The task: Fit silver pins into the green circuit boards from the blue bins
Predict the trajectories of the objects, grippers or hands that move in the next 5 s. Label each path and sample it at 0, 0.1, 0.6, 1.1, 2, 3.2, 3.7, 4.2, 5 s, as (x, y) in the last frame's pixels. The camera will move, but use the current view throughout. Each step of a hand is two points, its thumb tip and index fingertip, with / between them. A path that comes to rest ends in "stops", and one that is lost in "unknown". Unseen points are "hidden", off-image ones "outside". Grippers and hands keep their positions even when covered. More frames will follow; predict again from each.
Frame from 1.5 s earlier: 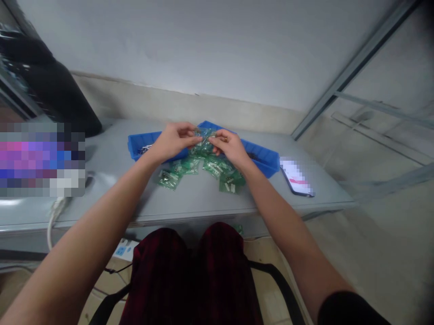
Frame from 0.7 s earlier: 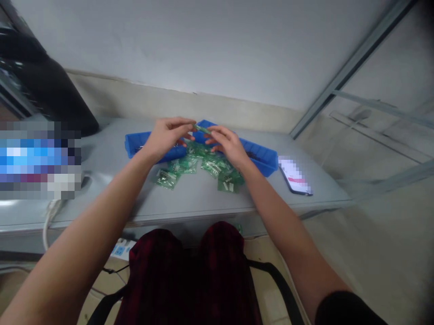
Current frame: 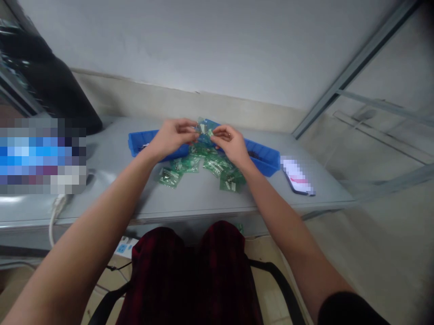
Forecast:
left hand: (200, 137)/(200, 127) (202, 139)/(202, 131) (205, 137)/(208, 132) (203, 136)/(200, 134) (198, 127)/(200, 126) (203, 135)/(203, 128) (204, 137)/(202, 135) (210, 146)/(210, 144) (204, 142)/(203, 140)
right hand: (210, 137)/(214, 135) (210, 135)/(213, 134) (206, 138)/(207, 136) (211, 138)/(210, 138) (214, 132)/(214, 128) (209, 138)/(210, 132) (212, 132)/(212, 132) (202, 143)/(205, 120) (211, 136)/(212, 132)

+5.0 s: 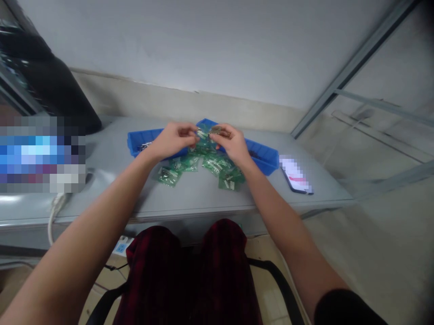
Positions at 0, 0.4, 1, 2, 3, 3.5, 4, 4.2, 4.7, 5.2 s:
small green plastic bag of pins: (205, 137) (204, 129) (203, 134) (208, 126) hidden hidden hidden hidden hidden hidden
small green plastic bag of pins: hidden hidden hidden hidden hidden hidden (204, 136) (207, 128) (209, 134) (206, 126)
left hand: (202, 141)/(201, 138) (199, 132)/(200, 131) (200, 134)/(198, 120) (208, 130)/(208, 140) (201, 152)/(202, 149) (199, 152)/(199, 155) (198, 127)/(198, 128) (202, 128)/(198, 129) (205, 132)/(199, 136) (204, 129)/(197, 133)
right hand: (209, 135)/(211, 131) (212, 132)/(205, 129) (207, 137)/(208, 136) (208, 136)/(204, 129) (215, 128)/(214, 118) (217, 130)/(211, 131) (207, 138)/(205, 132) (207, 135)/(207, 136) (210, 132)/(209, 132) (212, 128)/(211, 126)

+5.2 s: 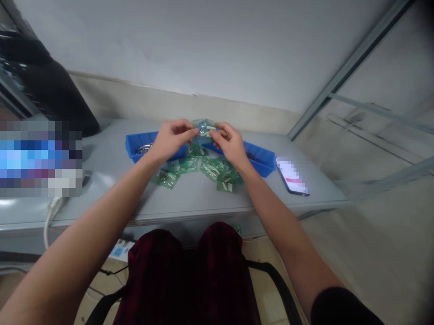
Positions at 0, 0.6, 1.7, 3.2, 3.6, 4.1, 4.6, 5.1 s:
small green plastic bag of pins: (204, 129) (205, 131) (207, 131) (204, 131) (205, 135) (215, 134) hidden hidden
left hand: (202, 132)/(195, 136) (206, 138)/(207, 140) (201, 134)/(199, 127) (205, 136)/(200, 134) (199, 135)/(200, 136) (193, 153)/(194, 153) (202, 161)/(197, 157) (197, 143)/(199, 144)
right hand: (210, 131)/(209, 129) (207, 133)/(206, 137) (209, 130)/(208, 132) (206, 135)/(210, 135) (211, 130)/(210, 133) (218, 136)/(216, 137) (217, 133)/(213, 131) (214, 131)/(212, 128)

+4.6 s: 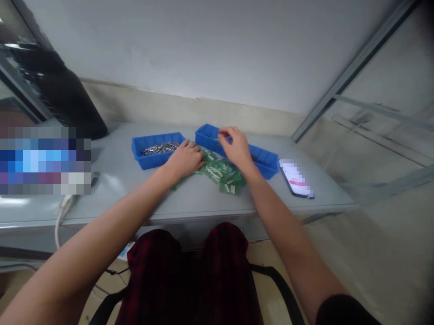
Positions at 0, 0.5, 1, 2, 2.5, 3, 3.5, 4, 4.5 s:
small green plastic bag of pins: hidden (206, 149) (207, 131) (206, 138) (208, 132) (211, 129) (210, 127) (209, 137) (206, 137)
left hand: (205, 163)/(199, 159) (199, 146)/(201, 146) (195, 129)/(195, 132) (208, 138)/(205, 139) (207, 135)/(209, 139) (205, 137)/(203, 140) (203, 135)/(201, 137) (203, 134)/(202, 132) (202, 136)/(201, 124)
right hand: (219, 135)/(215, 134) (215, 133)/(214, 131) (210, 136)/(211, 133) (208, 140)/(208, 143) (206, 140)/(206, 145) (210, 136)/(211, 138) (214, 132)/(215, 135) (219, 131)/(210, 134) (212, 137)/(210, 134)

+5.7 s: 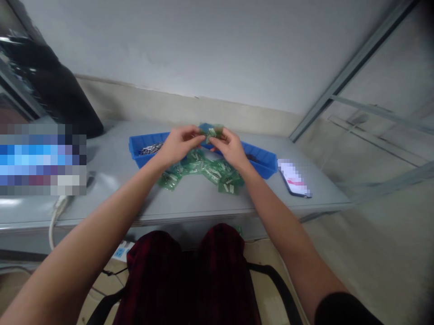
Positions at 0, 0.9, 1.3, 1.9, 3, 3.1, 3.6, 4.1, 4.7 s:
left hand: (206, 138)/(203, 140) (205, 137)/(204, 126) (205, 138)/(204, 134) (205, 137)/(204, 134) (203, 138)/(204, 125) (204, 138)/(204, 126) (201, 130)/(202, 129) (204, 135)/(200, 122) (205, 134)/(206, 131)

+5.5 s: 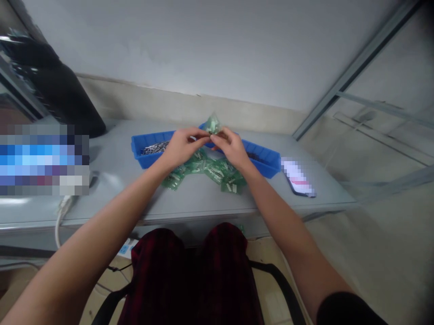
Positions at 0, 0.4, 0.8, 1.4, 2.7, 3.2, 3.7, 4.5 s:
small green plastic bag of pins: (212, 125) (213, 131) (210, 134) (209, 133) (208, 132) (209, 132) (207, 131) (209, 139)
left hand: (210, 139)/(213, 139) (205, 137)/(205, 128) (204, 138)/(202, 137) (205, 138)/(202, 138) (206, 142)/(207, 141) (208, 142)/(209, 141) (202, 133)/(198, 132) (207, 139)/(206, 131)
right hand: (209, 137)/(209, 136) (211, 136)/(211, 139) (211, 136)/(213, 141) (213, 137)/(212, 139) (206, 140)/(205, 136) (212, 136)/(216, 144) (216, 133)/(218, 134) (213, 135)/(210, 141)

